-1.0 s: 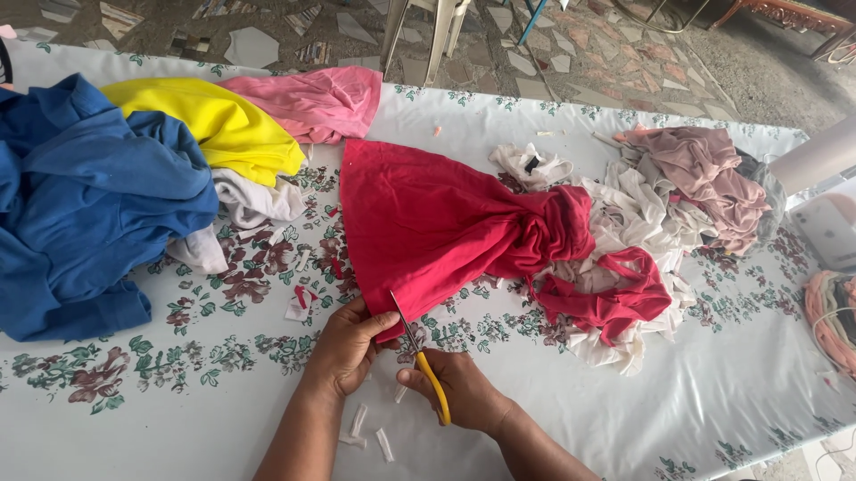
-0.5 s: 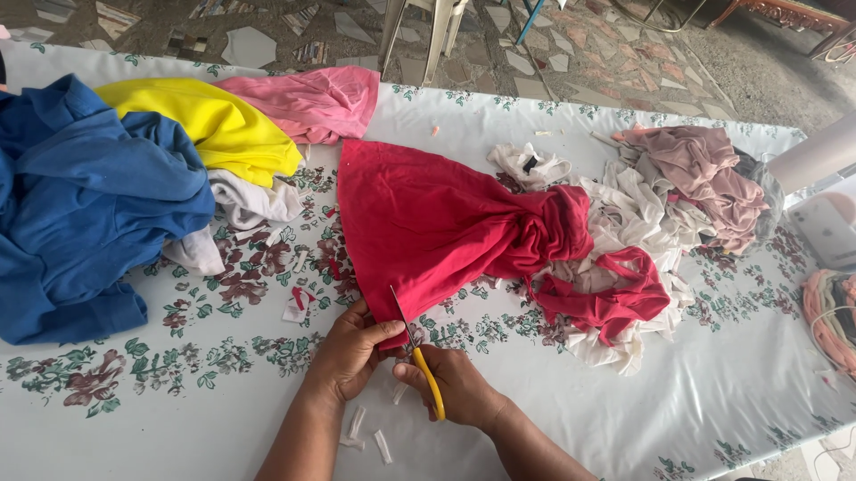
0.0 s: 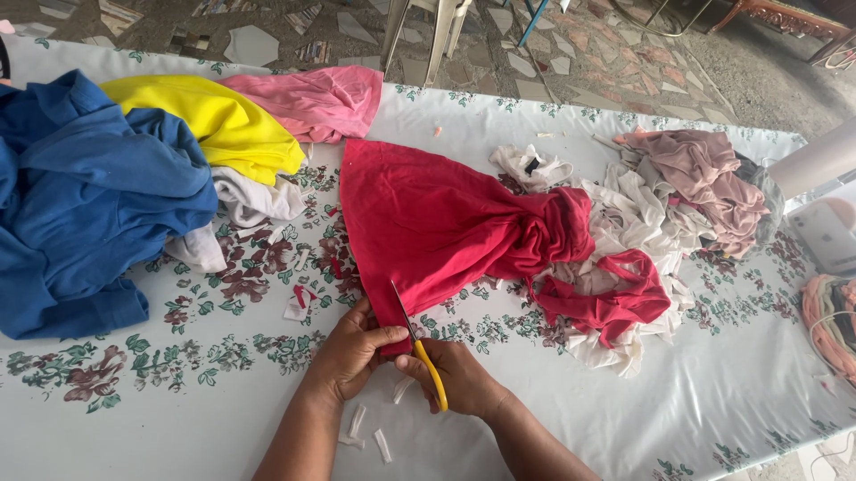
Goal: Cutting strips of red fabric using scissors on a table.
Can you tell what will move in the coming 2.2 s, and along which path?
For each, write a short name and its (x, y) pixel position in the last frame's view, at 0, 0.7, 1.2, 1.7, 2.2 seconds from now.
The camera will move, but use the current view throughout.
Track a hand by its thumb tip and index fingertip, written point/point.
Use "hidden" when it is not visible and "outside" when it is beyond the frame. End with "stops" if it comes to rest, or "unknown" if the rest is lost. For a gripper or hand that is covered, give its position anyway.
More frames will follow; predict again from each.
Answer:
yellow-handled scissors: (419, 347) (416, 337) (417, 330) (421, 336) (426, 351)
left hand: (399, 333)/(399, 302) (401, 330)/(402, 311) (406, 335)/(408, 322) (407, 340)/(409, 326) (400, 317)/(397, 305)
right hand: (402, 361)/(415, 381) (397, 347)/(404, 370) (401, 340)/(409, 366) (407, 345)/(419, 374) (409, 365)/(422, 388)

